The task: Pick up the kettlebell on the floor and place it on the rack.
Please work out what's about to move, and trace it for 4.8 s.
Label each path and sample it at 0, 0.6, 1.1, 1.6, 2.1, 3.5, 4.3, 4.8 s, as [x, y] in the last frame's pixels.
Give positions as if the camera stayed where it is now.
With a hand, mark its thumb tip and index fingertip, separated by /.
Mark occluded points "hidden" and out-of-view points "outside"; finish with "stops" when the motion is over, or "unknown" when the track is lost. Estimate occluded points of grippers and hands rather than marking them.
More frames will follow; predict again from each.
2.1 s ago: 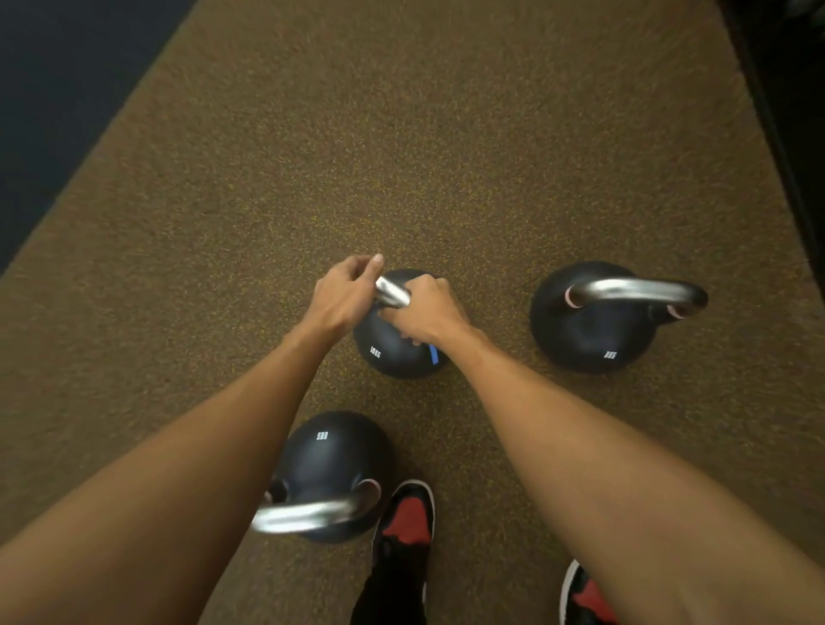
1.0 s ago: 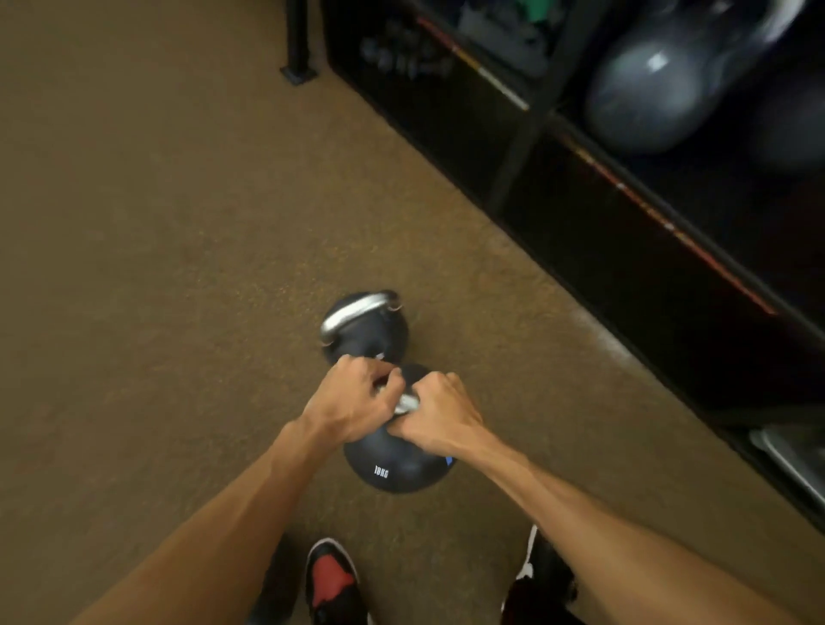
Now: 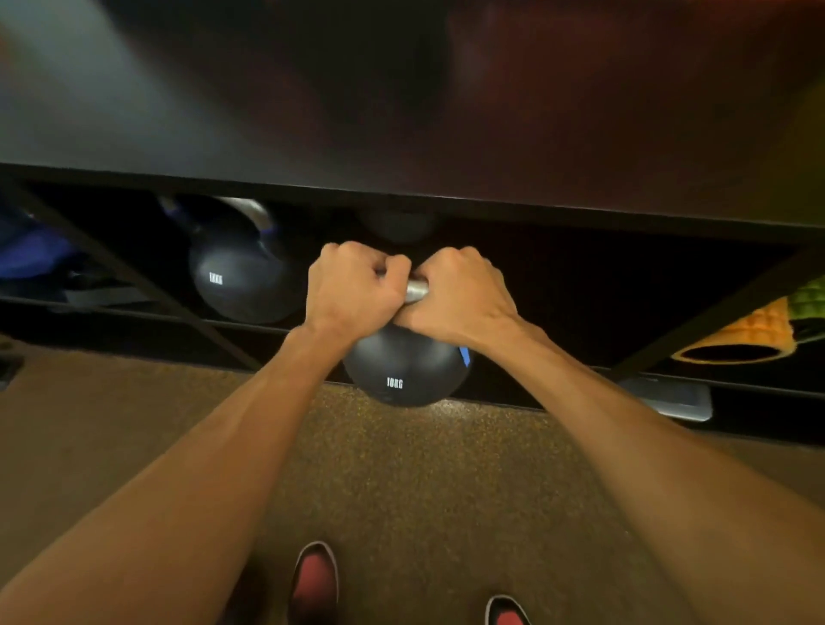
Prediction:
black 10 kg kettlebell with blue bands: [407, 345] [390, 290] [386, 284] [389, 276] [387, 271] [370, 269] stops
black 8 kg kettlebell with pink bands: [245, 595] [245, 595] [245, 595] [245, 595] [245, 595] [245, 595] [218, 607] [288, 615]
left hand: [395, 257]/[377, 300] [351, 184]/[342, 170] [349, 217]/[338, 217] [378, 268]/[327, 237] [378, 261]/[334, 236] outside outside outside
right hand: [389, 312]/[419, 312] [353, 218]/[364, 214] [374, 241]/[429, 213] [374, 305]/[447, 249] [376, 296]/[449, 244] outside/[155, 610] outside outside

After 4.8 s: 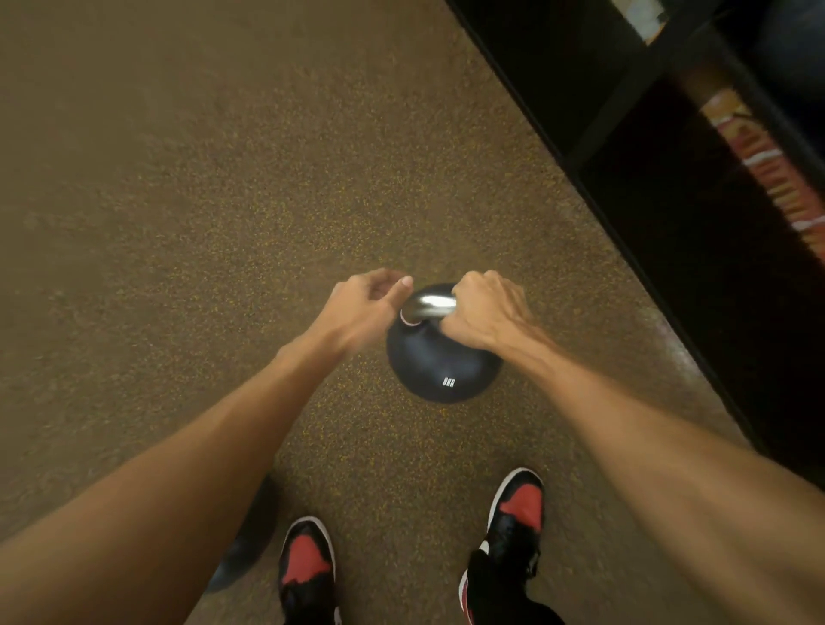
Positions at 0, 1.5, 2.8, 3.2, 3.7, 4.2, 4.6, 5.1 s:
black 8 kg kettlebell with pink bands: [443, 345] outside outside outside outside outside outside outside
left hand: [410, 276]/[409, 279] outside outside outside outside outside outside outside
right hand: [447, 316]/[460, 309] outside outside outside outside outside outside outside

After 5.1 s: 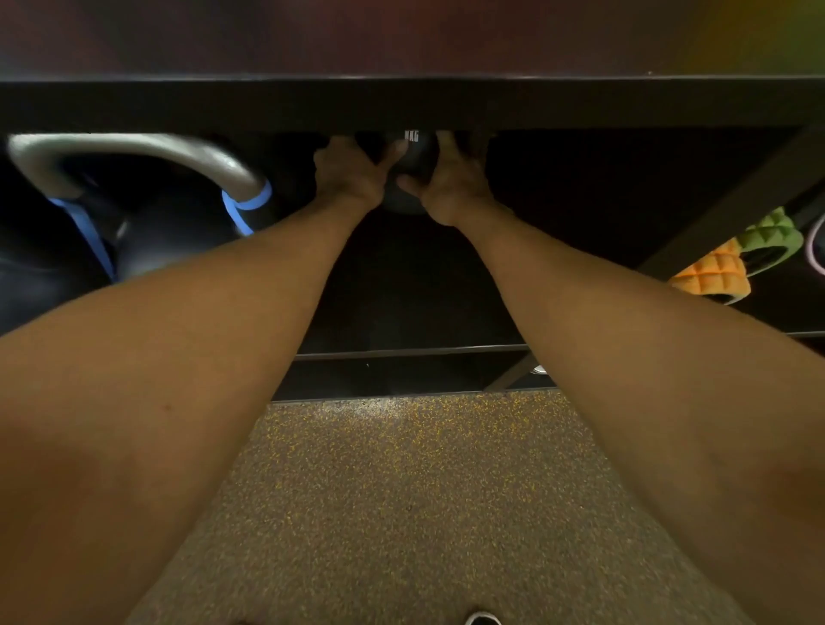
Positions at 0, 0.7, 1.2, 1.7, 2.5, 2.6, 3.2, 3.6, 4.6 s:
left hand: [401, 141]/[366, 131] [389, 313]/[344, 282] [194, 580]/[169, 538] outside unknown
right hand: [397, 177]/[433, 122] [402, 335]/[446, 256] [229, 600]/[259, 479] outside unknown

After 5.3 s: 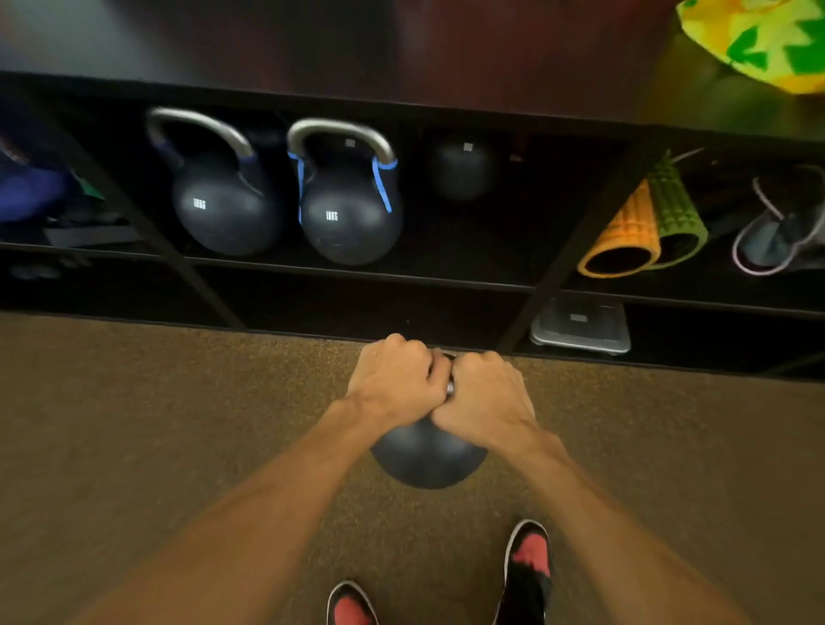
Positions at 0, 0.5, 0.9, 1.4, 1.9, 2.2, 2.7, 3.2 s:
black 8 kg kettlebell with pink bands: [429, 432] [459, 350] [455, 268] [464, 228] [466, 220] [466, 211] stops
left hand: [440, 345]/[422, 385] [470, 245]/[454, 280] [474, 170]/[457, 200] [480, 120]/[467, 121] [474, 151]/[446, 133] [477, 213]/[418, 169] [476, 208]/[416, 166] [464, 216]/[425, 174]
right hand: [436, 396]/[444, 399] [476, 295]/[486, 294] [474, 216]/[484, 218] [480, 153]/[482, 158] [474, 178]/[513, 142] [462, 220]/[527, 160] [461, 217]/[528, 159] [474, 229]/[529, 154]

